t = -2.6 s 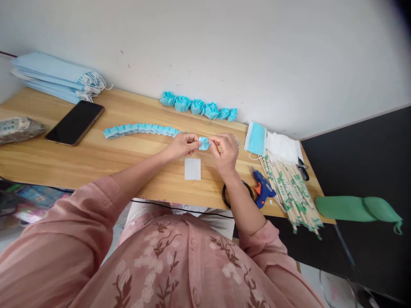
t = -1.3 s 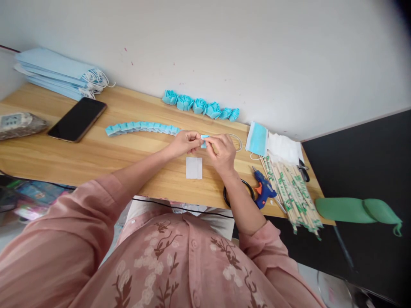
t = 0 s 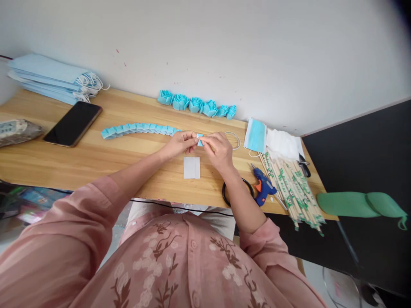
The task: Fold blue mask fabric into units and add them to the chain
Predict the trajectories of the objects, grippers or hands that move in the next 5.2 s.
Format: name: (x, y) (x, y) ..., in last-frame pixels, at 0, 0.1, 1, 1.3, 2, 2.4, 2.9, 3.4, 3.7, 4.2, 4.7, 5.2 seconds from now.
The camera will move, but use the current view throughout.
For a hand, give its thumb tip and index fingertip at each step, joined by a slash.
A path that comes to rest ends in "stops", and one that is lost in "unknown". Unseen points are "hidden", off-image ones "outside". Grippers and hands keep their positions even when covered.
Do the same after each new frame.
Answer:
right hand: (204, 141)/(197, 140) (204, 141)/(197, 140) (210, 136)/(210, 123) (200, 140)/(205, 124) (202, 139)/(203, 126) (202, 138)/(202, 128) (234, 136)/(229, 132) (229, 164)/(225, 168) (228, 166)/(225, 167) (232, 157)/(229, 158) (209, 136)/(204, 138) (211, 141)/(205, 142)

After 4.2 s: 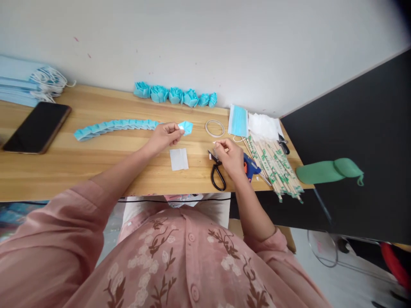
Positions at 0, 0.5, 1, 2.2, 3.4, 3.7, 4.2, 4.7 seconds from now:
right hand: (216, 143)/(214, 145) (191, 125)/(187, 128) (194, 129)/(188, 131) (191, 130)/(187, 132) (194, 125)/(190, 118) (187, 131)/(187, 120) (188, 128)/(186, 121) (191, 125)/(188, 120)

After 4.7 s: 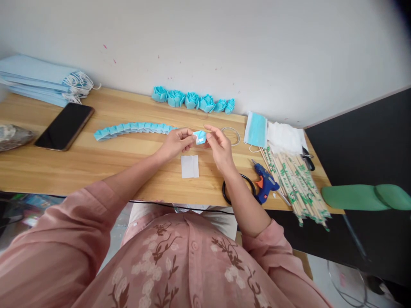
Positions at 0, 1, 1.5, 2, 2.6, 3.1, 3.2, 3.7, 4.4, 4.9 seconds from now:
left hand: (199, 138)/(193, 142) (200, 137)/(195, 140) (202, 145)/(194, 149) (200, 137)/(192, 142) (200, 141)/(192, 144) (203, 146)/(194, 149) (201, 143)/(193, 145) stops
right hand: (206, 133)/(203, 127) (200, 137)/(202, 127) (201, 135)/(202, 128) (200, 137)/(202, 127) (200, 136)/(202, 127) (206, 132)/(203, 127) (209, 130)/(205, 127) (203, 134)/(204, 128) (199, 139)/(202, 129) (200, 139)/(201, 129)

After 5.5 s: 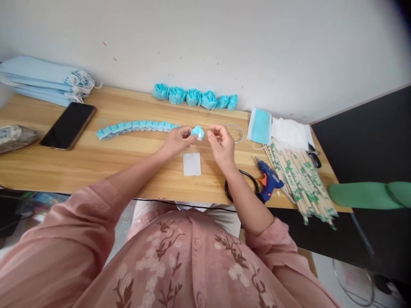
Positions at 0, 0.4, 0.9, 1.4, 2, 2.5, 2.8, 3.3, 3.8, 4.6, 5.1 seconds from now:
left hand: (198, 136)/(192, 140) (198, 136)/(192, 139) (198, 137)/(192, 141) (198, 137)/(192, 140) (198, 136)/(192, 139) (199, 138)/(193, 141) (198, 134)/(192, 138) (200, 132)/(195, 137) (204, 137)/(199, 137) (200, 137)/(194, 140) (204, 139)/(196, 142)
right hand: (208, 132)/(207, 131) (202, 138)/(201, 140) (201, 138)/(201, 140) (201, 138)/(200, 139) (201, 138)/(199, 139) (203, 138)/(201, 141) (215, 131)/(213, 134) (197, 199)/(188, 194) (206, 137)/(204, 139) (206, 140)/(203, 142) (204, 141)/(202, 143)

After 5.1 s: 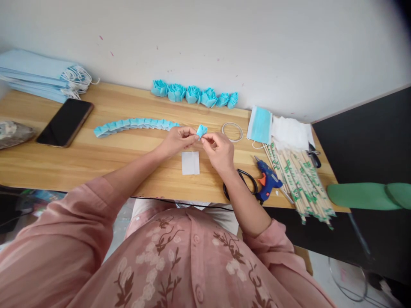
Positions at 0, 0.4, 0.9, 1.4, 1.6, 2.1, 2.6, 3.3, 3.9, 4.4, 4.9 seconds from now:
left hand: (202, 138)/(195, 141) (201, 138)/(195, 142) (202, 138)/(196, 141) (203, 138)/(195, 141) (204, 139)/(195, 142) (202, 138)/(195, 142) (202, 137)/(195, 141) (203, 141)/(204, 139) (200, 131)/(194, 137) (202, 136)/(195, 143) (202, 137)/(196, 142)
right hand: (203, 140)/(201, 141) (202, 139)/(201, 142) (203, 138)/(201, 142) (204, 139)/(201, 142) (203, 139)/(201, 142) (204, 138)/(201, 142) (207, 137)/(205, 140) (206, 137)/(204, 142) (203, 136)/(209, 125) (203, 138)/(207, 125) (202, 138)/(205, 125)

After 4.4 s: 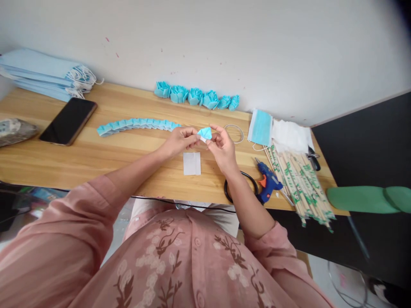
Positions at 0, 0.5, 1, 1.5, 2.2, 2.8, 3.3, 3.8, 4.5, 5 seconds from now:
folded blue mask fabric piece: (205, 134) (206, 134) (203, 131) (204, 131) (202, 131) (201, 133) (202, 128) (204, 129) (211, 145) (219, 129)
left hand: (205, 137)/(197, 143) (204, 138)/(198, 142) (201, 138)/(195, 142) (202, 138)/(198, 143) (202, 138)/(197, 144) (203, 139)/(197, 144) (199, 134)/(193, 139) (200, 135)/(195, 140) (207, 149)/(200, 150) (193, 115)/(191, 122)
right hand: (205, 139)/(209, 126) (204, 139)/(208, 127) (210, 137)/(213, 126) (206, 140)/(204, 142) (205, 140)/(203, 142) (206, 140)/(204, 143) (220, 133)/(216, 135) (200, 218)/(201, 224) (226, 146)/(222, 142) (220, 126)/(221, 127)

